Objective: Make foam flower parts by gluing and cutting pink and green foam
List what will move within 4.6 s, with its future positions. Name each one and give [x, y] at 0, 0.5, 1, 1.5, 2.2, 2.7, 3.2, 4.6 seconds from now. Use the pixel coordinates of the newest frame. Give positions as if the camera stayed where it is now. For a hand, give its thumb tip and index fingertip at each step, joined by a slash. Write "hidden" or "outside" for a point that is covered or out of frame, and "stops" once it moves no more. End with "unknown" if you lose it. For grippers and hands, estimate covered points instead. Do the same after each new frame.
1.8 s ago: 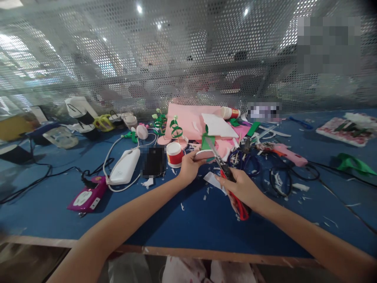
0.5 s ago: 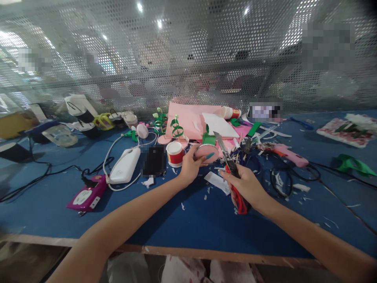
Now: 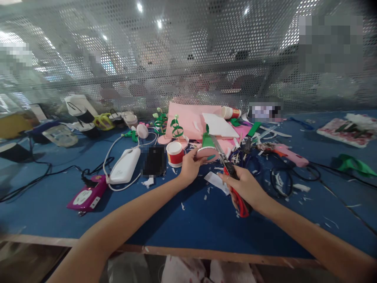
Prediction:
left hand: [207, 158]/[206, 149] [208, 162]/[209, 156] [206, 161]/[209, 157] [205, 161]/[209, 157] [209, 161]/[211, 158] [207, 159]/[208, 154] [208, 161]/[211, 157] unknown

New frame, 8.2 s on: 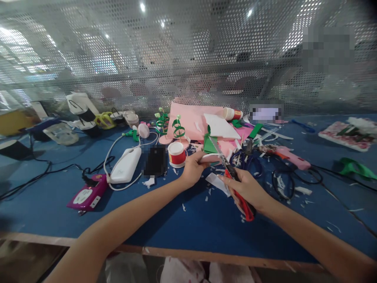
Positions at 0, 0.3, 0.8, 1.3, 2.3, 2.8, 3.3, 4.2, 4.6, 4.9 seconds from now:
right hand: [218, 178]/[229, 182] [218, 178]/[229, 181] [218, 178]/[229, 181] [218, 179]/[227, 181] [222, 170]/[229, 179] [223, 170]/[230, 181] [221, 170]/[228, 178] [221, 173]/[229, 180] [220, 176]/[230, 183] [220, 176]/[230, 182]

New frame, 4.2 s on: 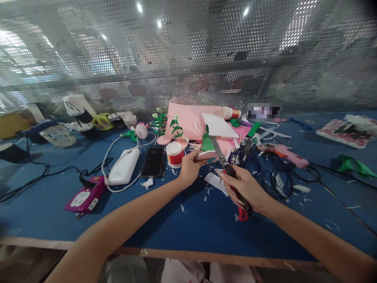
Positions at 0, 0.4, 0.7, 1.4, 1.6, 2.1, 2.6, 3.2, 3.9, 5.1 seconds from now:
right hand: [219, 173]/[227, 180] [217, 176]/[228, 182] [218, 176]/[228, 182] [219, 174]/[229, 183] [219, 174]/[228, 182] [219, 173]/[227, 179] [218, 174]/[227, 181] [219, 174]/[228, 181] [218, 176]/[228, 182] [225, 164]/[225, 175]

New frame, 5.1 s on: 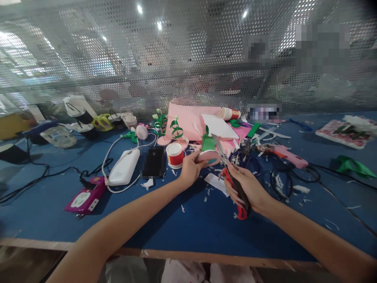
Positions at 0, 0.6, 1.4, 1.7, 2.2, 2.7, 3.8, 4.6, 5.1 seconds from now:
right hand: [225, 165]/[225, 175] [225, 165]/[225, 180] [225, 165]/[224, 181] [225, 165]/[225, 181] [224, 166]/[225, 181] [223, 166]/[224, 180] [222, 167]/[224, 181] [218, 172]/[222, 184] [225, 165]/[225, 178]

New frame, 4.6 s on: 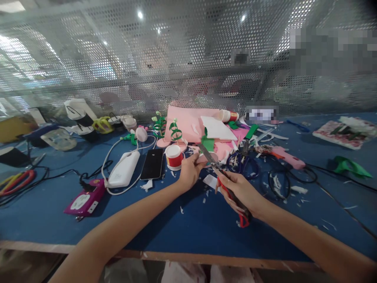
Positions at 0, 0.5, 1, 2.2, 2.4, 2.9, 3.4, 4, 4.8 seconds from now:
red and black scissors: [223, 179] [229, 173] [226, 176] [226, 177] [225, 176] [224, 176] [224, 178] [230, 175] [228, 175]
left hand: [206, 163]/[206, 159] [207, 163]/[205, 152] [204, 164]/[206, 159] [207, 166]/[210, 161] [206, 165]/[209, 160] [207, 166]/[211, 162] [206, 164]/[202, 154] [206, 160]/[205, 149] [205, 165]/[209, 156]
right hand: [216, 174]/[220, 186] [222, 167]/[224, 180] [220, 169]/[223, 184] [219, 170]/[221, 184] [219, 170]/[221, 183] [218, 170]/[221, 183] [217, 172]/[219, 184] [223, 165]/[224, 179] [222, 168]/[224, 182]

